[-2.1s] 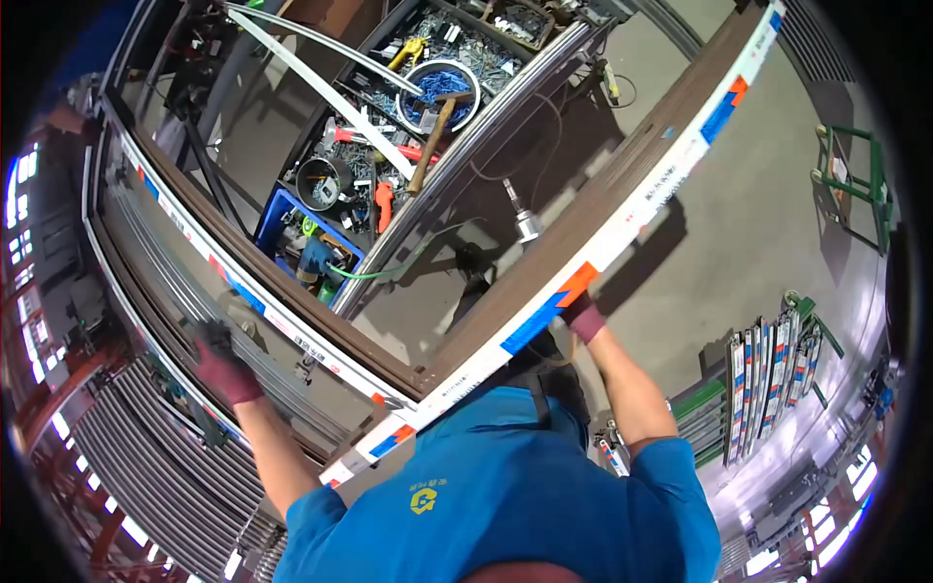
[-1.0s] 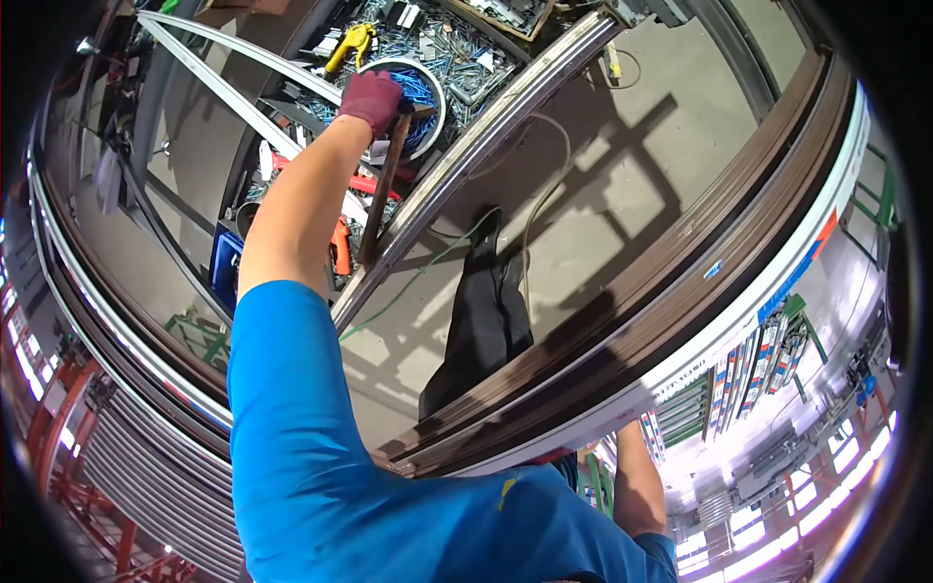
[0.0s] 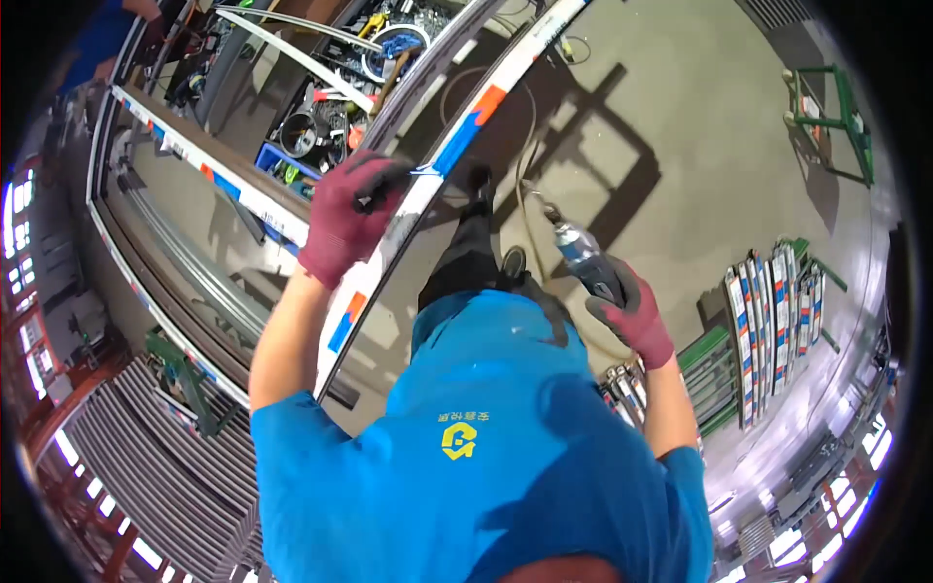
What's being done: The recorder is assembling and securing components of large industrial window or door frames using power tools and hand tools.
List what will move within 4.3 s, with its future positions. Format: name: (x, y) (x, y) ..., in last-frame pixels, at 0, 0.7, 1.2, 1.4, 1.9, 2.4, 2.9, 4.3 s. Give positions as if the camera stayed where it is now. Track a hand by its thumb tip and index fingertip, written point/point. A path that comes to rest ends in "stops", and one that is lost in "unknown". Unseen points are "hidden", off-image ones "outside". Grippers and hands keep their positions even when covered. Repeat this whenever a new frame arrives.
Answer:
pneumatic screwdriver: (586, 259) (509, 349) (468, 360) (463, 363) (468, 366) (471, 368) (478, 366) (458, 339)
blue screws: (424, 172) (400, 307) (372, 313) (369, 318) (377, 343) (379, 343) (387, 342) (391, 297)
left hand: (397, 188)/(408, 165) (377, 318)/(384, 304) (351, 322)/(357, 310) (347, 324)/(353, 312) (351, 342)/(362, 331) (359, 345)/(367, 334) (370, 343)/(373, 337) (379, 239)/(356, 227)
right hand: (592, 299)/(594, 261) (520, 400)/(531, 337) (483, 411)/(496, 353) (478, 415)/(492, 355) (493, 411)/(498, 358) (489, 409)/(496, 361) (496, 408)/(504, 359) (467, 377)/(486, 332)

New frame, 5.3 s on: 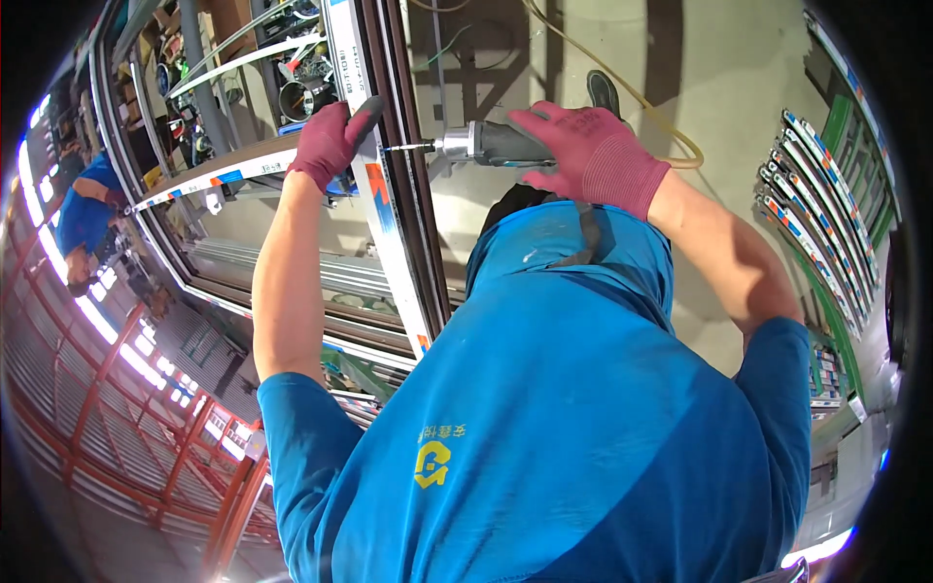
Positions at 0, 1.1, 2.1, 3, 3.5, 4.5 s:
pneumatic screwdriver: (493, 143) (485, 143) (572, 57) (566, 73) (563, 158) (545, 141)
left hand: (376, 108)/(351, 125) (371, 108)/(357, 110) (558, 162)/(522, 148) (569, 165)/(560, 146) (403, 132)/(395, 105) (435, 127)/(431, 109)
right hand: (534, 178)/(515, 114) (524, 181)/(504, 116) (570, 81)/(543, 84) (560, 96)/(539, 98) (567, 191)/(576, 185) (570, 184)/(564, 144)

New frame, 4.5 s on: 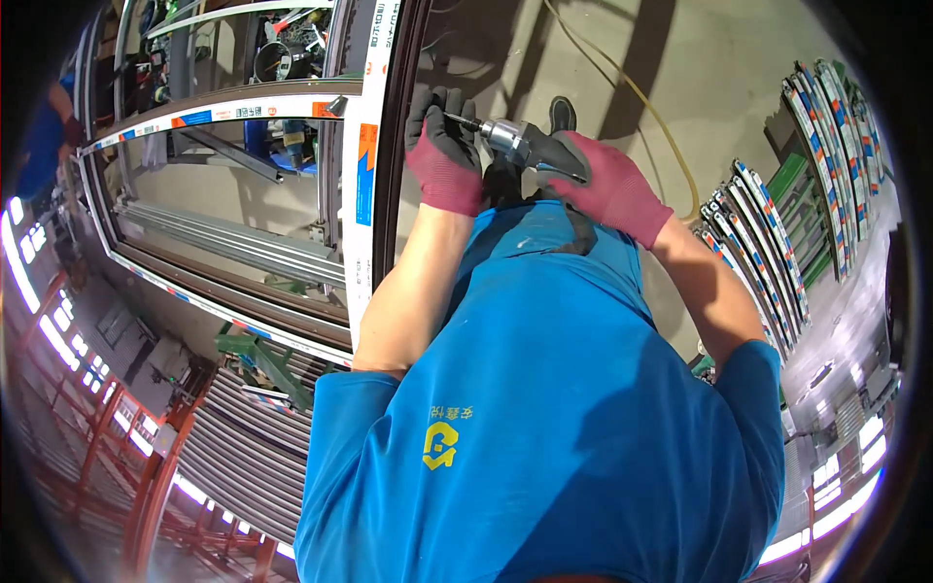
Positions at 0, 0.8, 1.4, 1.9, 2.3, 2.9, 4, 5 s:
pneumatic screwdriver: (528, 146) (513, 128) (507, 118) (498, 120) (493, 119) (524, 34) (341, 28) (341, 28)
left hand: (431, 108)/(429, 91) (417, 103)/(414, 89) (278, 108)/(295, 117) (306, 83)/(314, 88) (306, 76)/(315, 82) (352, 97)/(375, 105) (312, 201)/(316, 196) (262, 179)/(244, 189)
right hand: (556, 186)/(555, 150) (544, 164)/(547, 130) (536, 152)/(536, 99) (522, 151)/(523, 100) (516, 151)/(515, 97) (514, 18)/(511, 34) (493, 5)/(490, 7) outside

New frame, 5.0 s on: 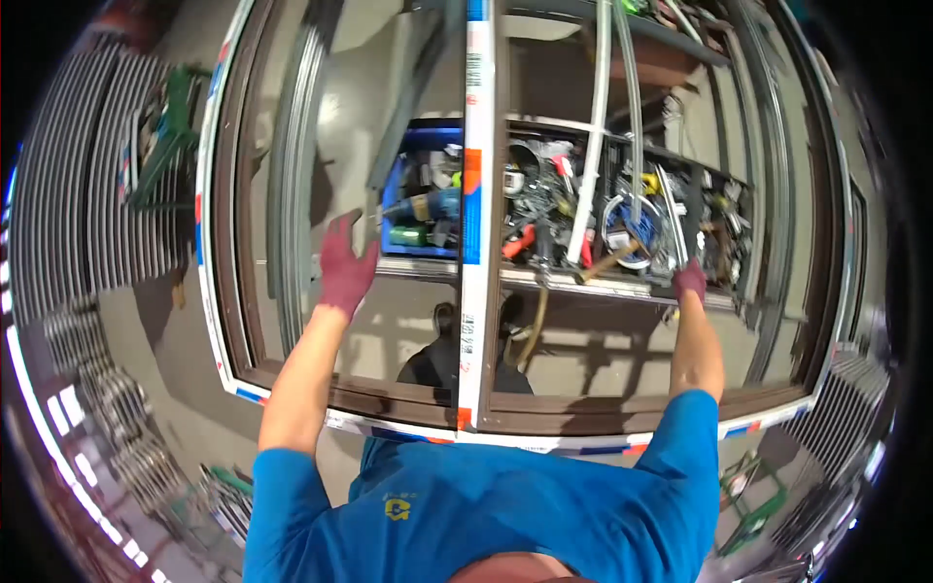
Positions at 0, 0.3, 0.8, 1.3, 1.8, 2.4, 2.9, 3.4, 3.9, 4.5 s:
long gray cover strip: (410, 95) (410, 95) (390, 95) (368, 230) (397, 300) (482, 287) (478, 300) (475, 306) (450, 204) (450, 204)
long gray cover strip: hidden hidden hidden hidden (333, 321) (325, 366) (354, 366) (345, 388) (294, 343) (247, 241)
short white strip: (672, 216) (661, 205) (637, 280) stops
left hand: (373, 240)/(358, 213) (391, 184)/(362, 157) (391, 179)/(380, 174) (359, 347)/(367, 325) (362, 413)/(360, 392) (379, 417)/(366, 405) (404, 417)/(385, 404) (392, 426)/(371, 414) (361, 426)/(339, 408) (258, 338)/(219, 317)
right hand: (673, 267)/(685, 259) (663, 274)/(678, 255) (539, 267)/(533, 222) (375, 233)/(344, 228) (401, 327)/(363, 290) (478, 295)/(460, 280) (478, 301)/(460, 286) (477, 311)/(453, 294) (344, 349)/(328, 312) (235, 243)/(241, 248)

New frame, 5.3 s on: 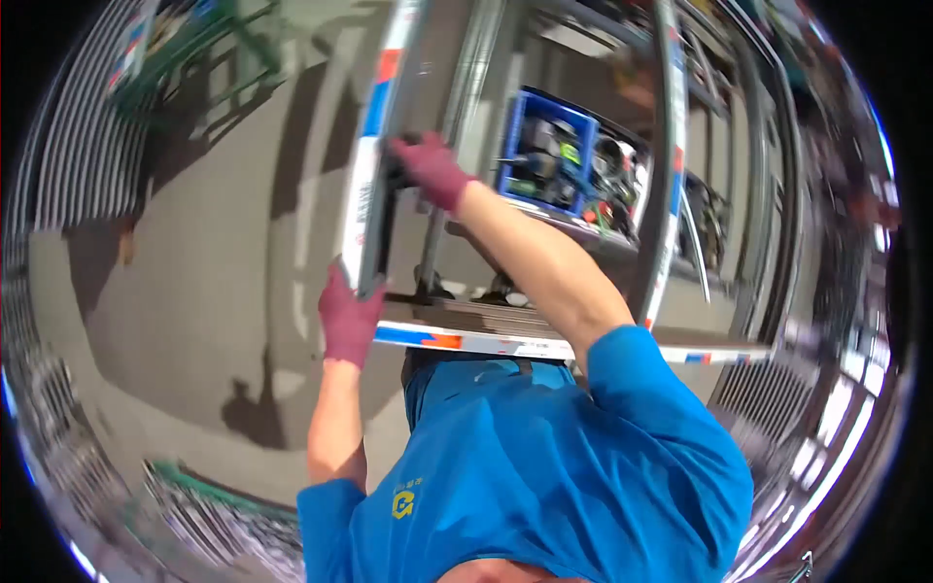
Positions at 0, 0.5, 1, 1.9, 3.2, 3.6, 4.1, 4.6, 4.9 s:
wooden-handled hammer: (656, 231) (656, 231) (656, 231) (544, 381) outside outside outside (499, 46) (493, 41)
long gray cover strip: (408, 124) outside stops
small aluminum profile block: hidden hidden hidden (529, 323) (168, 109) outside outside outside outside
left hand: (380, 285)/(345, 261) (334, 303)/(304, 292) (312, 316)/(288, 301) (415, 381)/(354, 330) (154, 111)/(179, 96) outside outside outside outside
right hand: (392, 137)/(389, 146) (679, 217)/(682, 211) (628, 227)/(638, 227) (542, 363)/(559, 321) outside outside outside (486, 31)/(495, 48) (479, 27)/(484, 42)

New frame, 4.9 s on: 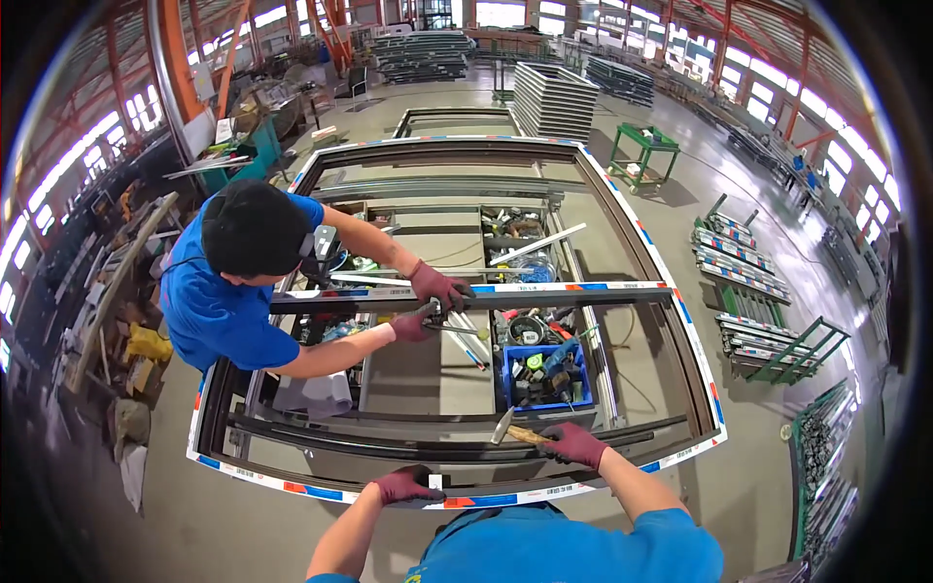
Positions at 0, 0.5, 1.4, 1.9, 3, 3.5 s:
wooden-handled hammer: (531, 436) (494, 441) (469, 431) (472, 427) (451, 452) (548, 388)
small aluminum profile block: (436, 482) (435, 488) (438, 494) (437, 492) (442, 458) hidden
left hand: (441, 495)/(431, 482) (444, 506)/(435, 487) (440, 509)/(433, 488) (440, 506)/(433, 481) (453, 471)/(434, 450) (461, 498)/(445, 471)
right hand: (540, 446)/(540, 441) (508, 455)/(503, 445) (473, 443)/(476, 443) (477, 443)/(480, 442) (450, 461)/(460, 447) (540, 361)/(542, 365)

